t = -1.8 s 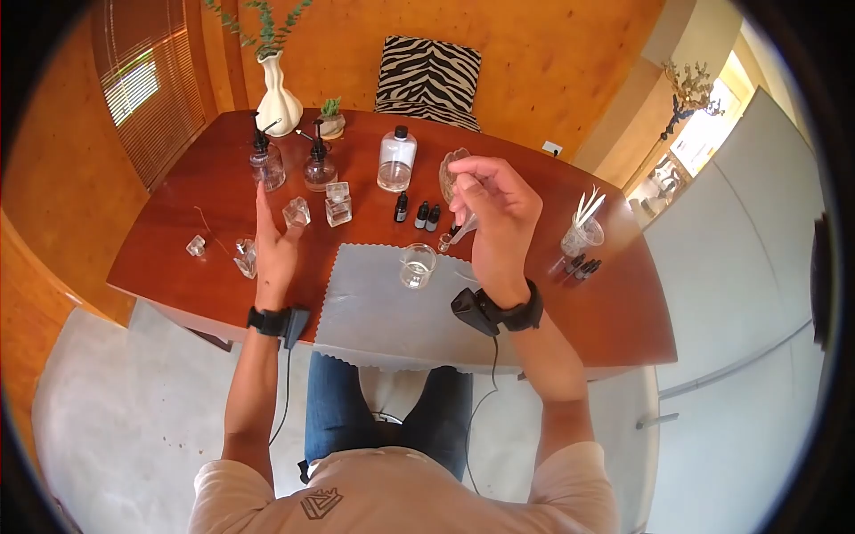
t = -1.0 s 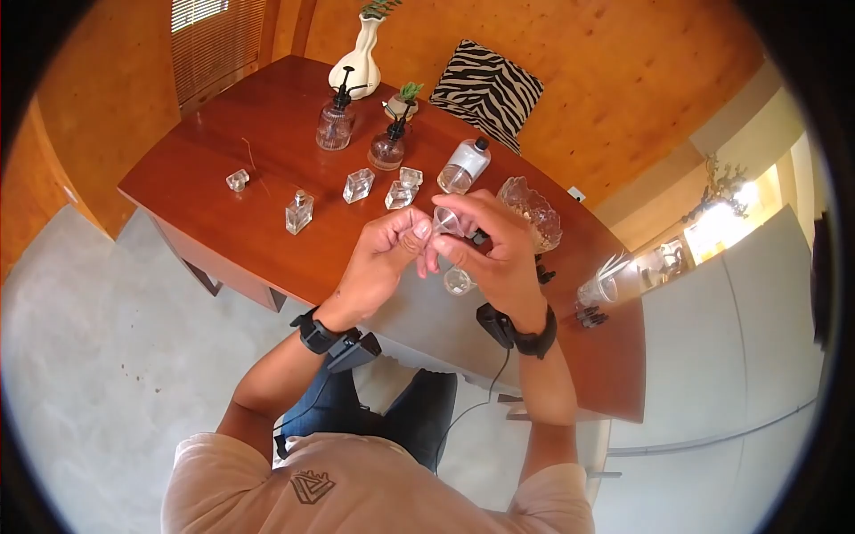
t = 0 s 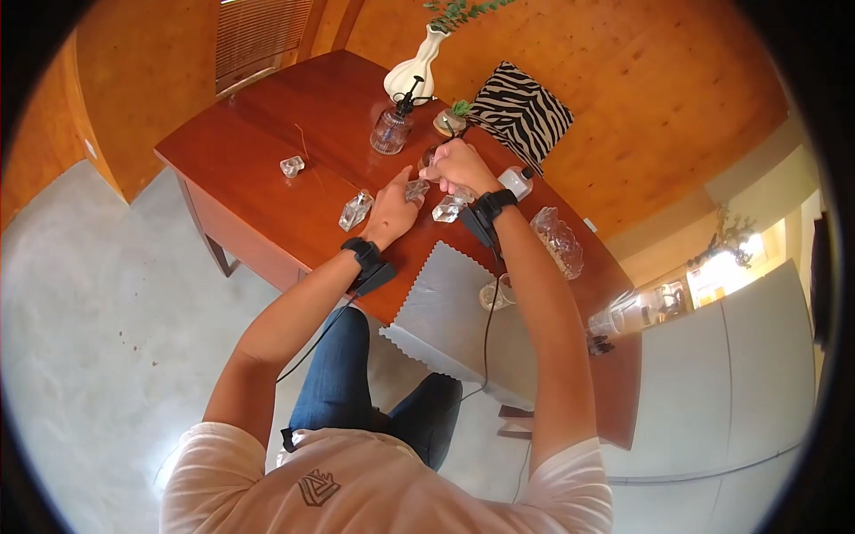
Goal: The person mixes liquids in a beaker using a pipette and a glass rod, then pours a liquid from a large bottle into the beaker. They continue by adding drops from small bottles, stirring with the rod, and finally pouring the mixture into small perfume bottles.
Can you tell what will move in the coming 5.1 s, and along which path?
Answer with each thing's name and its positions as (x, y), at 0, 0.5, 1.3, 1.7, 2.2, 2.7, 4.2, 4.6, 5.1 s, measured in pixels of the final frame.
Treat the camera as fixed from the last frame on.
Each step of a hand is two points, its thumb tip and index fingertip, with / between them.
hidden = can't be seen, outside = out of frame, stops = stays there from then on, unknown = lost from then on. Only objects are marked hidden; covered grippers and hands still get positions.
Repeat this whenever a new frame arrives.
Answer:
small glass beaker: (497, 294) (497, 294) (497, 294) (497, 294) (497, 294) (497, 294) (457, 202) (448, 191) (448, 192)
left hand: (419, 197)/(407, 167) (420, 193)/(417, 175) (419, 195)/(414, 180) stops
right hand: (426, 174)/(440, 174) (426, 169)/(438, 171) (421, 171)/(431, 169) (419, 181)/(425, 170) (529, 182)/(527, 165) (508, 314)/(526, 283) (444, 211)/(458, 191) (433, 199)/(454, 181) (434, 203)/(458, 197)

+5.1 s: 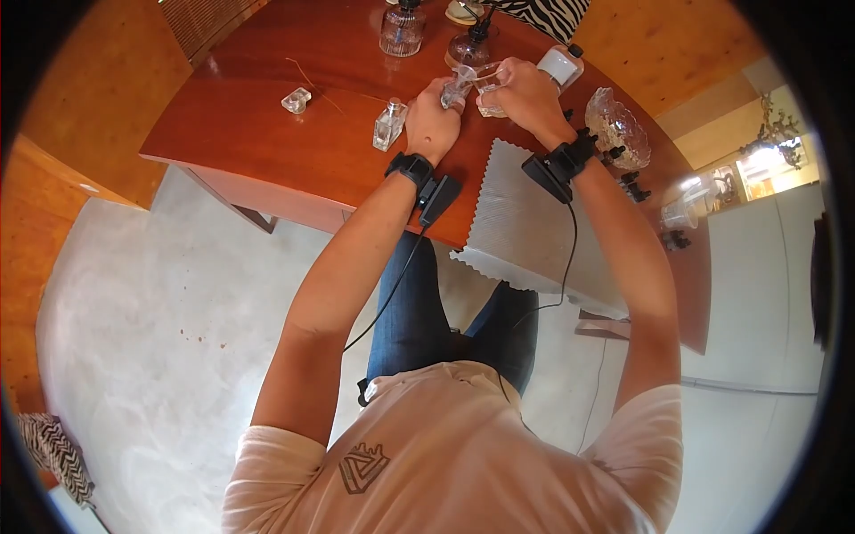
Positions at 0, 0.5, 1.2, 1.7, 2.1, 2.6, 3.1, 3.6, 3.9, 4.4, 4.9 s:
small glass beaker: (493, 81) (492, 78) (489, 71) (490, 68) (491, 68) (519, 103) (563, 178) stops
left hand: (459, 101)/(450, 82) (460, 99)/(450, 82) (459, 101)/(450, 84) (460, 100)/(451, 83) (461, 101)/(451, 83) (463, 101)/(452, 82) (455, 108)/(449, 78) (457, 107)/(452, 77) (461, 108)/(452, 78) (461, 111)/(455, 75) (465, 118)/(439, 66)
right hand: (481, 97)/(507, 86) (483, 94)/(507, 82) (482, 91)/(503, 81) (482, 90)/(503, 79) (482, 91)/(503, 79) (517, 106)/(519, 89) (560, 196)/(567, 164) (560, 194)/(568, 158) (565, 199)/(571, 160) (561, 197)/(567, 157) (562, 198)/(568, 153)

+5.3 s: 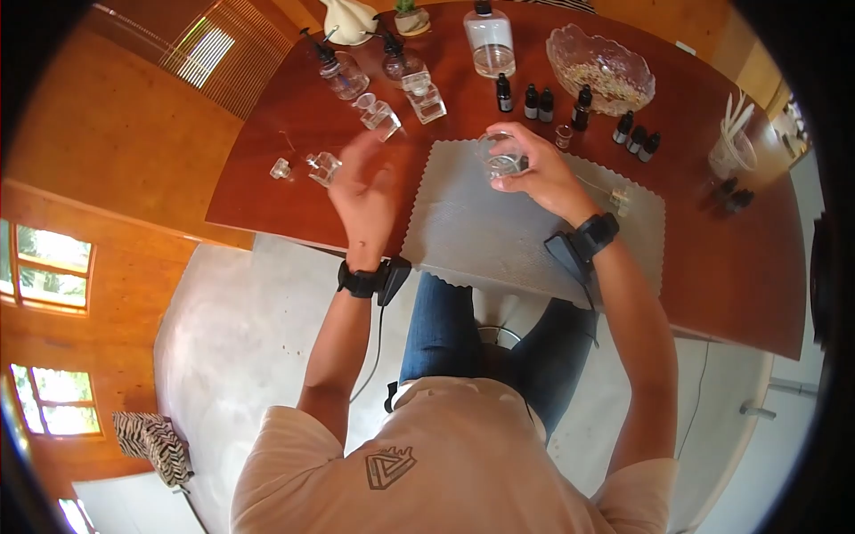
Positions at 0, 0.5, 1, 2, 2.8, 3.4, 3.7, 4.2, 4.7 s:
left hand: (389, 169)/(384, 131) (469, 151)/(491, 141) (480, 156)/(498, 143) (474, 155)/(497, 141) (479, 155)/(498, 139) (401, 107)/(414, 88) (370, 106)/(374, 86) (369, 108)/(370, 87) (369, 115)/(374, 88)

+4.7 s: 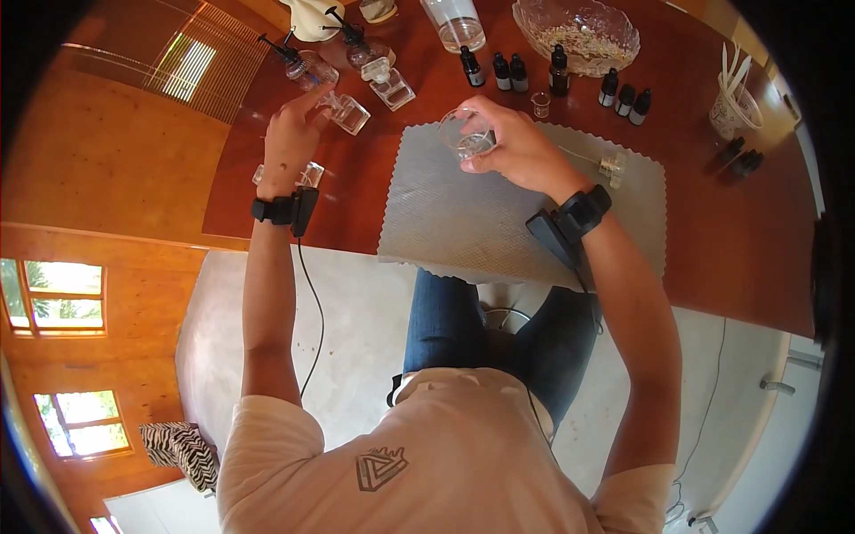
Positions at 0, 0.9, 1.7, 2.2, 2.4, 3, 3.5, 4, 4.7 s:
left hand: (330, 112)/(331, 83) (431, 142)/(446, 134) (445, 134)/(455, 133) (446, 134)/(459, 129) (446, 133)/(461, 128) (448, 134)/(463, 127) (448, 130)/(464, 125) (446, 130)/(461, 126) (447, 130)/(465, 113)
right hand: (466, 164)/(459, 116) (464, 167)/(454, 119) (458, 153)/(461, 114) (462, 134)/(460, 100) (456, 153)/(453, 107) (461, 165)/(448, 114) (464, 164)/(449, 114) (463, 167)/(456, 122) (476, 161)/(462, 93)

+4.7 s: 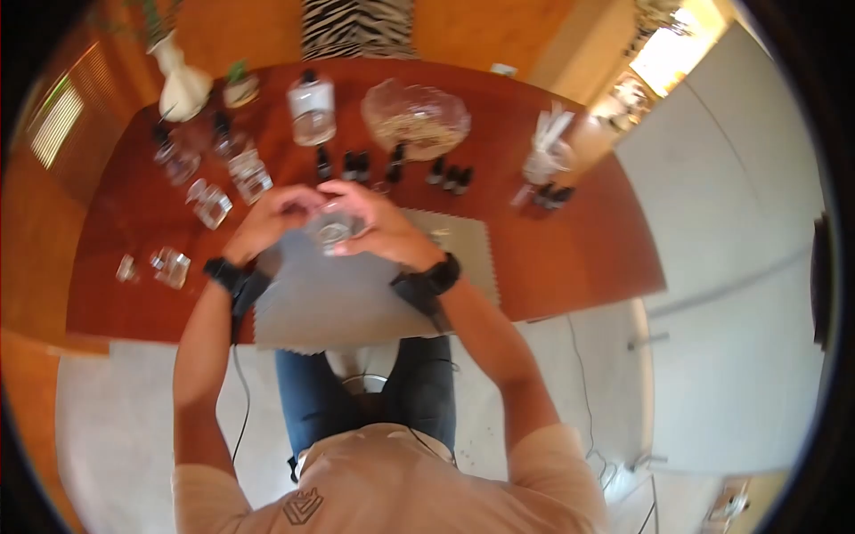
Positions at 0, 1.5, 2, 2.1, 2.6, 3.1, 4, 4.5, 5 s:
small clear plastic funnel: (198, 188) (198, 188) (198, 188) (198, 188) (198, 188) (198, 188) (325, 92) (584, 130) hidden
clear perfume spray cap with dip tube: (440, 238) (446, 234) (434, 180) (421, 167) (420, 242) stops
left hand: (306, 222)/(322, 207) (317, 265)/(333, 186) (305, 252)/(330, 186) (296, 238)/(316, 178) (256, 228)/(268, 209) (270, 227)/(285, 216) (274, 227)/(284, 218) stops
right hand: (339, 250)/(324, 190) (439, 249)/(439, 225) (428, 179)/(421, 168) (414, 172)/(408, 159) (410, 255)/(408, 231) (213, 192)/(207, 185) (339, 90)/(338, 88) (581, 143)/(579, 144) (432, 258)/(429, 228)

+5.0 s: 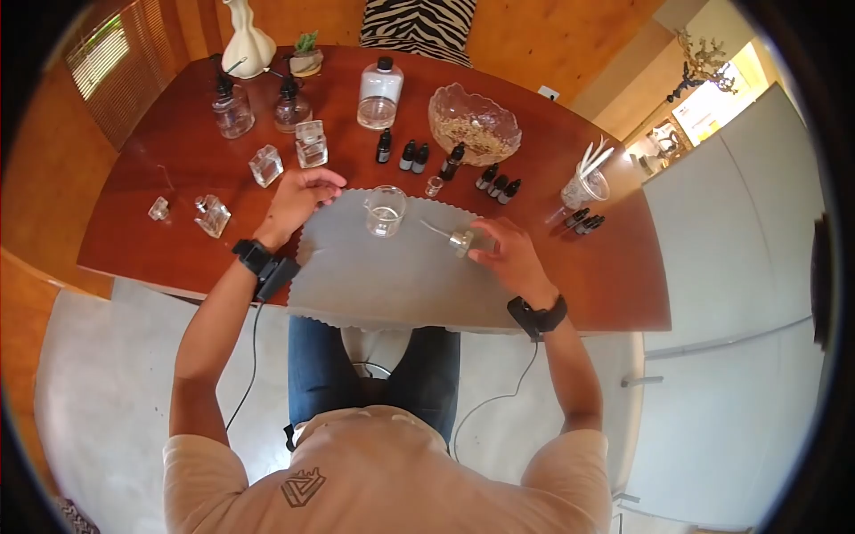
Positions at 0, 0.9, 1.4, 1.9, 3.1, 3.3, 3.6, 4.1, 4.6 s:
clear perfume spray cap with dip tube: (461, 242) (452, 161) (273, 117) (266, 133) (264, 119) (266, 125) (270, 143) stops
left hand: (331, 192)/(343, 185) (265, 193)/(265, 167) (268, 170)/(245, 146) (264, 171)/(260, 154) stops
right hand: (475, 254)/(477, 226) (451, 155)/(435, 131) (251, 108)/(260, 117) (245, 128)/(255, 133) (238, 114)/(247, 123) (240, 126)/(250, 126) (245, 148)/(259, 148) (252, 142)/(257, 131) (264, 155)/(258, 138)

